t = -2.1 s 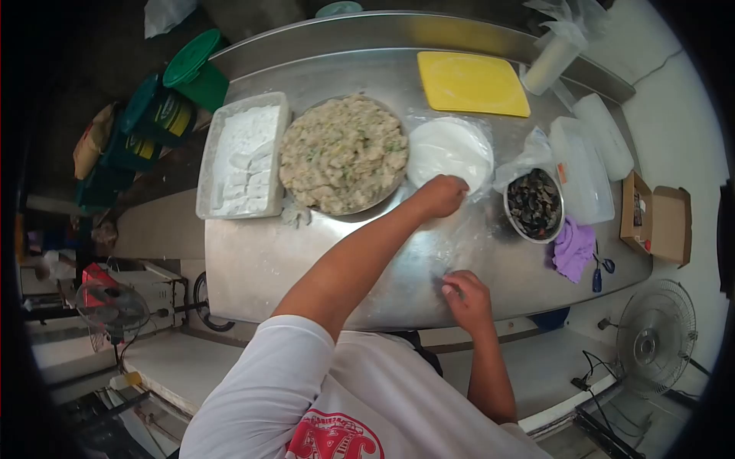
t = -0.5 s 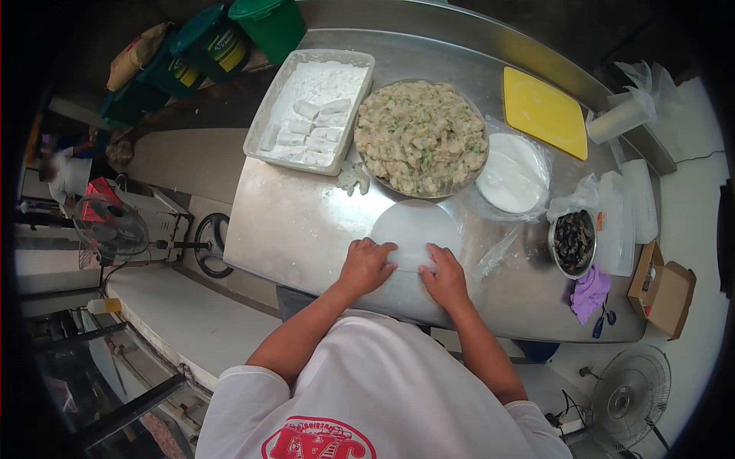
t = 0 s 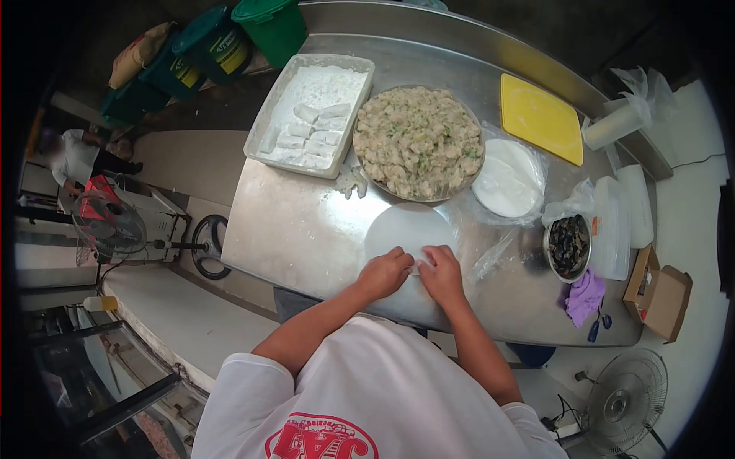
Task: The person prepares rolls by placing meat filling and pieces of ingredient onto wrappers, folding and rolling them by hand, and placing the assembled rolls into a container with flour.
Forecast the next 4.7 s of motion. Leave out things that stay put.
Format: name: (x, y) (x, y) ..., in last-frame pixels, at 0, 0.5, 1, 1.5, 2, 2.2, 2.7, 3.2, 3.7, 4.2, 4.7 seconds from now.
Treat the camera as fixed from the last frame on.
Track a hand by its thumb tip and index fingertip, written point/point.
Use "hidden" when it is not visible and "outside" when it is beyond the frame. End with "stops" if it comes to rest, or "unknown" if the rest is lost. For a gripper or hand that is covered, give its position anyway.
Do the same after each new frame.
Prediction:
round white wrapper: (410, 236) (398, 240) (397, 239) (397, 238) (390, 232) stops
portion of meat filling: hidden hidden hidden (437, 194) (404, 241) (395, 260) (391, 261) (397, 260) (399, 259) (402, 260) (406, 261)
left hand: (407, 270)/(409, 264) (402, 272)/(396, 262) (402, 272)/(396, 262) (414, 276)/(402, 254) (395, 279)/(389, 245) (393, 275)/(389, 244) (392, 275)/(392, 247) (390, 270)/(391, 253) (396, 268)/(398, 252) (396, 268)/(397, 255) (404, 268)/(406, 253)
right hand: (421, 265)/(426, 245) (412, 204)/(404, 190) (422, 205)/(415, 191) (445, 197)/(435, 187) (408, 253)/(398, 239) (400, 267)/(394, 255) (402, 268)/(394, 252) (403, 263)/(402, 251) (408, 264)/(408, 256) (411, 264)/(410, 258) (420, 260)/(421, 255)

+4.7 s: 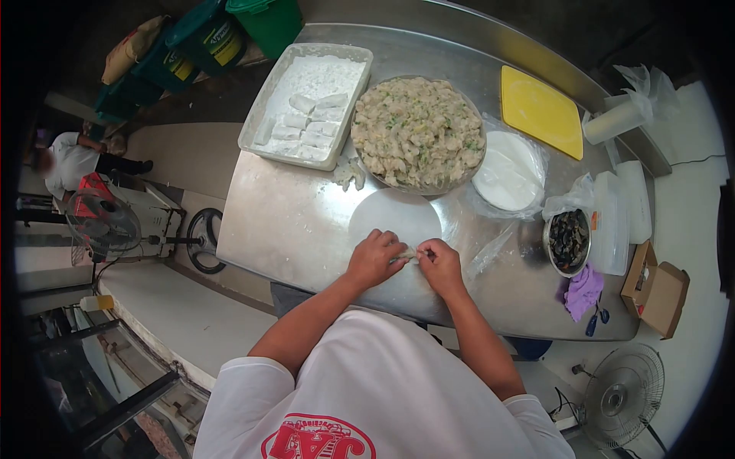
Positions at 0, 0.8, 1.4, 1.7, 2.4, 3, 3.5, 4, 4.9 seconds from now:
dark ingredient slice: hidden hidden hidden (567, 216) (404, 243) (400, 249) hidden hidden (392, 246)
left hand: (403, 262)/(405, 246) (390, 263)/(395, 238) (387, 261)/(393, 236) (387, 262)/(393, 237) (391, 265)/(393, 234) (393, 263)/(396, 246) (399, 263)/(401, 246) (399, 262)/(400, 247) (361, 245)/(352, 231)
right hand: (419, 254)/(420, 249) (513, 242)/(513, 238) (557, 224)/(568, 209) (564, 220)/(570, 212) (408, 249)/(406, 240) (408, 262)/(404, 243) (415, 256)/(412, 248) (415, 255)/(416, 252) (396, 265)/(396, 244)

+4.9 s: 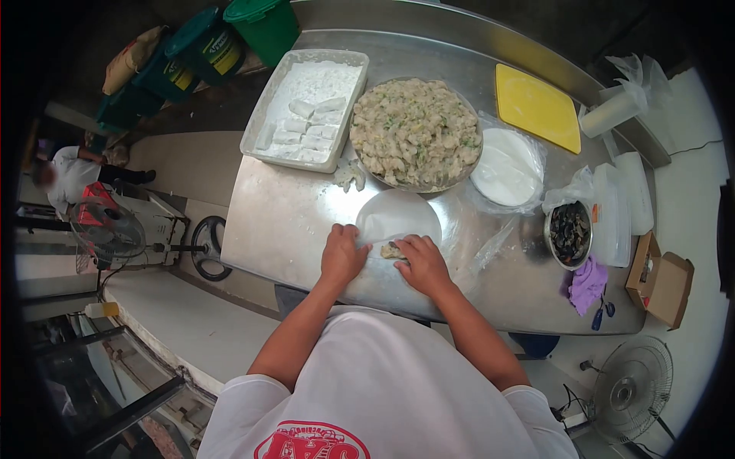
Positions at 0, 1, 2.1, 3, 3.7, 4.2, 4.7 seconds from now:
portion of meat filling: (393, 251) (406, 259) hidden hidden hidden hidden hidden
left hand: (363, 245)/(353, 232) (399, 262)/(394, 247) (386, 247)/(381, 226) (385, 262)/(387, 253) (384, 257)/(386, 242) (385, 238)/(385, 234) (383, 247)/(385, 229)
right hand: (398, 264)/(397, 243) (420, 258)/(429, 255) (400, 258)/(398, 252) (393, 261)/(391, 252) (396, 259)/(394, 240) (395, 247)/(392, 234) (395, 247)/(391, 230)

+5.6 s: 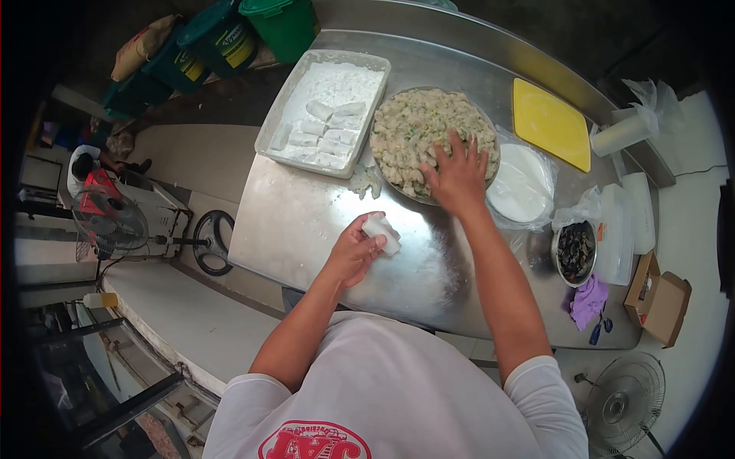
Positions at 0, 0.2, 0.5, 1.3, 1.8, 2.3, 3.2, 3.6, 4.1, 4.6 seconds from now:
round white wrapper: (381, 234) (379, 229) (385, 223) (354, 86) (355, 91) stops
round white wrapper: hidden hidden hidden hidden hidden (524, 183) (434, 248) (430, 241) (431, 240) (416, 247)
left hand: (384, 238)/(382, 213) (380, 233)/(379, 209) (386, 224)/(385, 202) (349, 95)/(363, 76) (336, 74)/(342, 65) (517, 213)/(518, 209) (412, 287)/(420, 276) (406, 276)/(410, 270) (426, 271)/(426, 266) (414, 281)/(409, 271)
right hand: (425, 166)/(438, 145) (426, 167)/(439, 148) (385, 244)/(386, 207) (448, 292)/(450, 280) (467, 296)/(470, 287) (482, 299)/(486, 290) (439, 277)/(447, 261) (428, 288)/(434, 262) (435, 271)/(441, 255) (481, 191)/(486, 165)

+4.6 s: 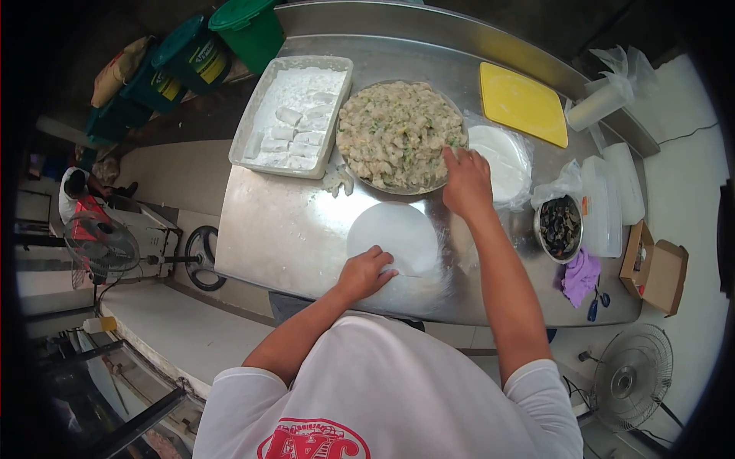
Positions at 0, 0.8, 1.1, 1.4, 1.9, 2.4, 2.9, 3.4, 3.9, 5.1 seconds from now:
round white wrapper: (393, 239) (378, 242) (391, 240) (389, 237) (391, 236) (391, 236) (391, 236) (397, 239) (393, 238) (390, 235)
portion of meat filling: hidden (426, 179) (415, 211) (391, 264) (388, 263) (386, 263) (384, 260) (389, 262) (386, 262) (382, 264)
dark ingredient slice: hidden hidden hidden hidden hidden hidden hidden hidden (558, 205) (381, 257)
left hand: (395, 273)/(388, 263) (402, 272)/(389, 258) (408, 275)/(390, 254) (384, 273)/(379, 246) (384, 272)/(384, 255) (389, 270)/(387, 255) (384, 269)/(381, 249) (387, 268)/(386, 250) (384, 271)/(382, 249) (373, 269)/(384, 253)
right hand: (451, 175)/(453, 149) (439, 188)/(429, 182) (416, 222)/(409, 199) (390, 273)/(383, 254) (398, 267)/(391, 254) (403, 267)/(403, 263) (481, 244)/(481, 243) (545, 205)/(555, 198) (551, 205)/(559, 203) (389, 272)/(389, 259)

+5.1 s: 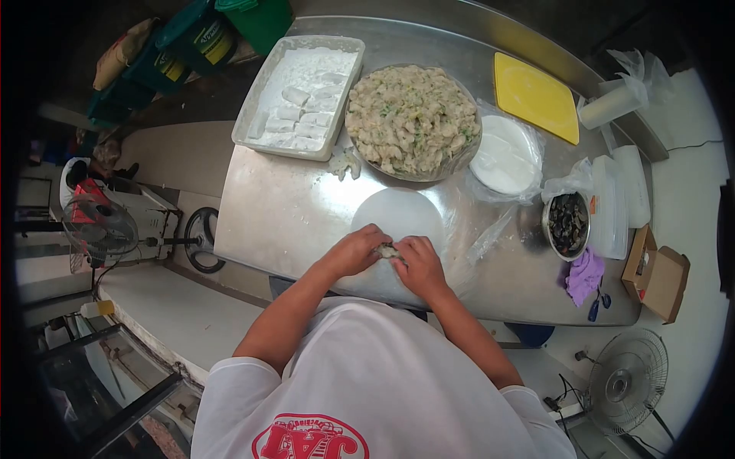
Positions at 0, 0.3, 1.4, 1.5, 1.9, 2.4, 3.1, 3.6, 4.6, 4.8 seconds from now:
portion of meat filling: (387, 251) (381, 247) (395, 252) (392, 250) (391, 251) (394, 251) (404, 258) hidden hidden hidden
left hand: (377, 257)/(390, 241) (374, 251)/(386, 240) (361, 242)/(354, 231) (360, 238)/(354, 230) (371, 237)/(368, 227) (375, 241)/(375, 219) (392, 261)/(395, 248) (401, 228)/(398, 216) (384, 269)/(389, 248) (383, 262)/(386, 247)
right hand: (394, 260)/(395, 246) (390, 257)/(386, 251) (417, 234)/(414, 213) (407, 252)/(403, 236) (404, 260)/(398, 247) (405, 256)/(402, 247) (418, 258)/(422, 248) (405, 256)/(410, 254) (395, 266)/(393, 246) (394, 269)/(389, 248)

